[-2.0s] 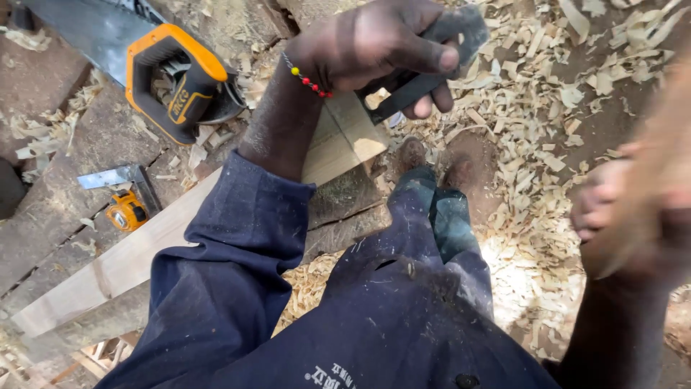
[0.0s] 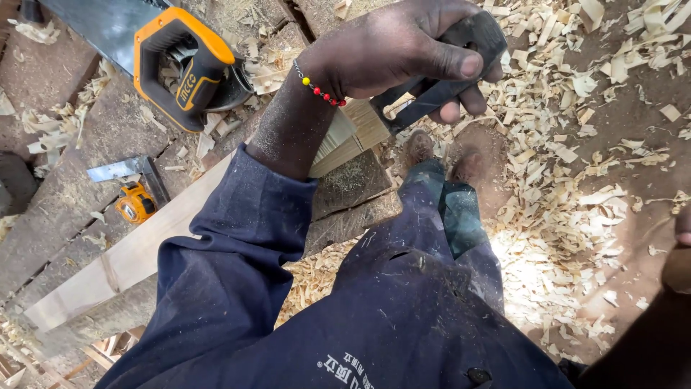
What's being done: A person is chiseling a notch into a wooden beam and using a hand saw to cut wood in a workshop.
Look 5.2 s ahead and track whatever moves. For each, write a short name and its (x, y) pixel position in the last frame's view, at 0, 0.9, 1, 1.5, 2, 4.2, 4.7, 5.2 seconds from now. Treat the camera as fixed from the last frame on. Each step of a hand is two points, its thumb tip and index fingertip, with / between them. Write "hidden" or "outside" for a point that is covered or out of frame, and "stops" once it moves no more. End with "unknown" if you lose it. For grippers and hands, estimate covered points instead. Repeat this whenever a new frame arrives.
slotted metal plane blade: (445, 84) (413, 114) (399, 116) (415, 83) (394, 96) (414, 101) (410, 111) (415, 50)
reddish wooden mallet: hidden (505, 147) (515, 142) (675, 226) (550, 114) (559, 140) (629, 189) (642, 107)
left hand: (479, 72)/(490, 70) (441, 118)/(414, 110) (413, 117)/(382, 115) (440, 79)/(451, 65) (430, 94)/(446, 78) (453, 123)/(447, 113) (441, 130)/(438, 116) (437, 31)/(408, 26)

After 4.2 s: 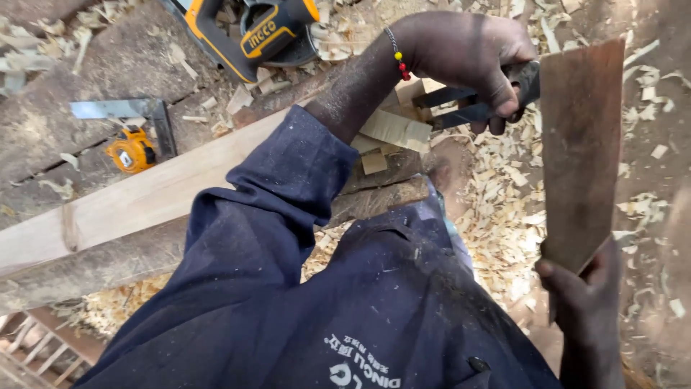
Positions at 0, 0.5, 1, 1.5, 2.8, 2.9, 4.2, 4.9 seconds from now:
slotted metal plane blade: (478, 102) (470, 111) (490, 59) (488, 71) (482, 83) (487, 86) (473, 78) (476, 105)
reddish wooden mallet: (581, 157) (627, 203) (651, 140) (635, 140) (581, 119) (590, 135) (647, 137) (575, 160)
left hand: (511, 126)/(506, 117) (496, 131)/(493, 119) (516, 46)/(489, 36) (515, 73)/(502, 51) (518, 95)/(506, 76) (513, 99)/(501, 83) (492, 81)/(485, 63) (490, 118)/(491, 104)
right hand: (535, 267)/(556, 267) (541, 253)/(556, 233) (574, 233)/(585, 222) (564, 232)/(577, 217) (532, 253)/(547, 254) (533, 252)/(544, 202) (567, 246)/(572, 235) (533, 265)/(550, 250)

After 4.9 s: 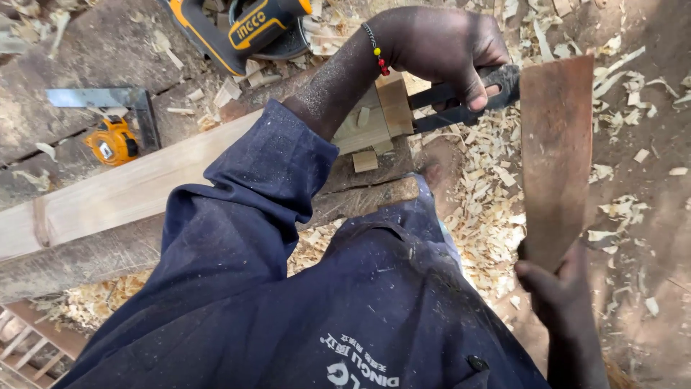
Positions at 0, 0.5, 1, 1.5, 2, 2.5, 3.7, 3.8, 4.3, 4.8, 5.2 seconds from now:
slotted metal plane blade: (462, 102) (446, 109) outside (110, 58) stops
reddish wooden mallet: (556, 160) (609, 146) (537, 116) (188, 90) (200, 97) stops
hand saw with orange and black handle: (216, 22) (216, 22) (216, 22) outside outside (414, 248) (426, 262) (411, 235) (526, 307) (497, 352) (512, 328)
long pale wooden beam: (178, 173) (178, 173) (178, 173) (178, 173) (178, 173) (138, 168) (130, 182) (115, 178) (132, 238) (145, 226) (157, 218)
left hand: (476, 115)/(477, 102) (461, 114)/(456, 99) outside (139, 121)/(116, 108) (181, 125)/(147, 111) (178, 129)/(152, 124) (212, 123)/(214, 127) (207, 124)/(212, 135) (256, 232)/(218, 198) (303, 196)/(266, 163) (369, 74)/(349, 53)
right hand: (512, 263)/(529, 248) (523, 248)/(529, 227) (498, 239)/(559, 209) (232, 94)/(227, 64) (306, 46)/outside (421, 303)/(423, 322) (441, 322)/(448, 312) (437, 312)/(442, 292) (516, 356)/(513, 378) outside outside

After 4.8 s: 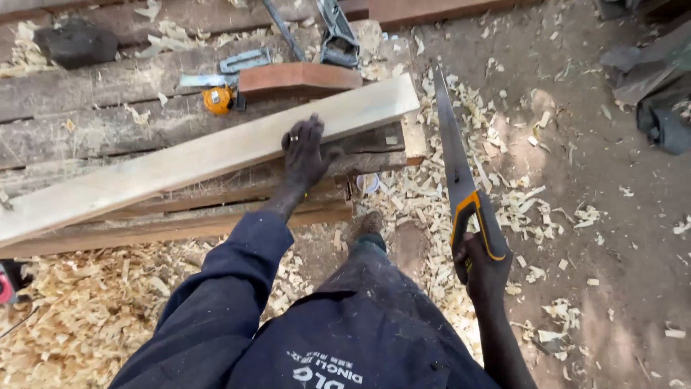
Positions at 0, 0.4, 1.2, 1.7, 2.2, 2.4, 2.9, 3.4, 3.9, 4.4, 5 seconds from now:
hand saw with orange and black handle: (462, 184) (465, 129) (436, 133) (443, 156) (439, 136) (437, 137) (421, 86) (428, 98) (424, 82) (429, 85) (427, 88)
long pale wooden beam: (211, 157) (218, 158) (219, 144) (226, 144) (230, 140) (231, 140) (226, 144) (219, 138) (225, 130) (246, 130) (237, 132)
left hand: (338, 148)/(322, 121) (392, 87)/(382, 79) (391, 74)/(386, 86) (393, 71)/(387, 85) (395, 69)/(387, 86) (395, 68)/(386, 86) (265, 121)/(233, 138) (226, 126)/(191, 152) (294, 109)/(270, 96) (366, 127)/(340, 85) (362, 128)/(340, 84)
right hand: (466, 231)/(464, 254) (465, 209)/(465, 222) (452, 194)/(453, 209) (460, 219)/(461, 230) (455, 200)/(459, 217) (453, 193)/(458, 209) (440, 150)/(440, 168) (445, 163)/(444, 179) (440, 140)/(439, 159) (442, 129)/(444, 144) (450, 138)/(446, 98)

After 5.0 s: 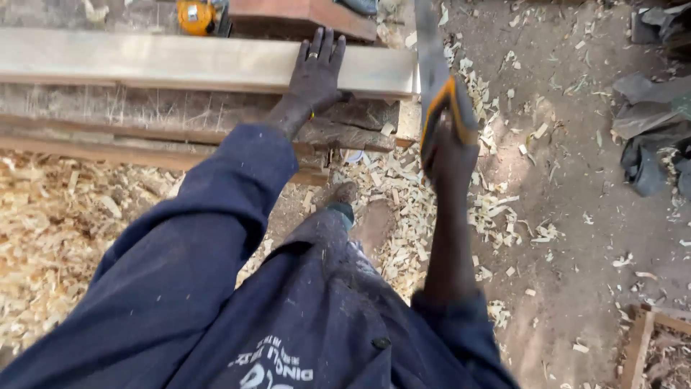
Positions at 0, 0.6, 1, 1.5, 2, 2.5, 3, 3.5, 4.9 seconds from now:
hand saw with orange and black handle: (437, 76) (438, 77) (438, 195) (428, 190) (431, 149) (433, 103) (433, 84) (435, 92) (432, 75)
long pale wooden beam: (211, 63) (215, 63) (231, 58) (218, 63) (220, 58) (220, 69) (215, 61) (215, 50) (216, 45)
right hand: (445, 141)/(454, 94) (436, 126)/(440, 129) (433, 264)/(432, 284) (429, 262)/(427, 275) (429, 205)/(427, 223) (427, 137)/(425, 167) (427, 141)/(420, 164) (424, 162)/(422, 166) (419, 137)/(411, 160)

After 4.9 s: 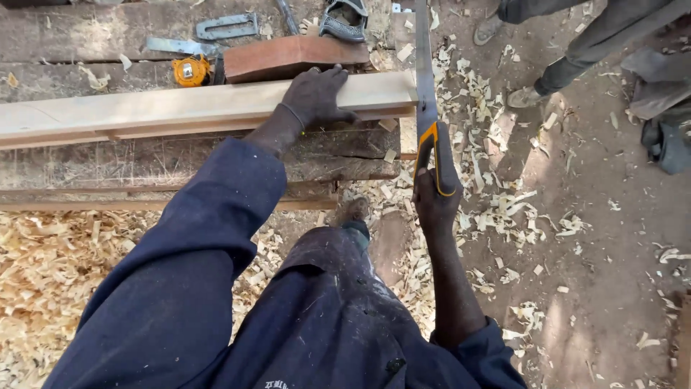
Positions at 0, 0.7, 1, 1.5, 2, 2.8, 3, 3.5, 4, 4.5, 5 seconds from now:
hand saw with orange and black handle: (428, 108) (426, 108) (427, 103) (430, 104) (429, 106) (429, 101) (427, 100) (427, 102) (429, 103) (428, 99) (439, 206)
right hand: (422, 170)/(418, 194) (421, 165)/(417, 186) (422, 164)/(417, 189) (425, 162)/(422, 175) (425, 164)/(421, 176) (425, 163)/(420, 175) (426, 164)/(420, 176) (426, 163)/(419, 179) (426, 163)/(419, 178) (430, 154)/(427, 166) (436, 270)/(437, 284)

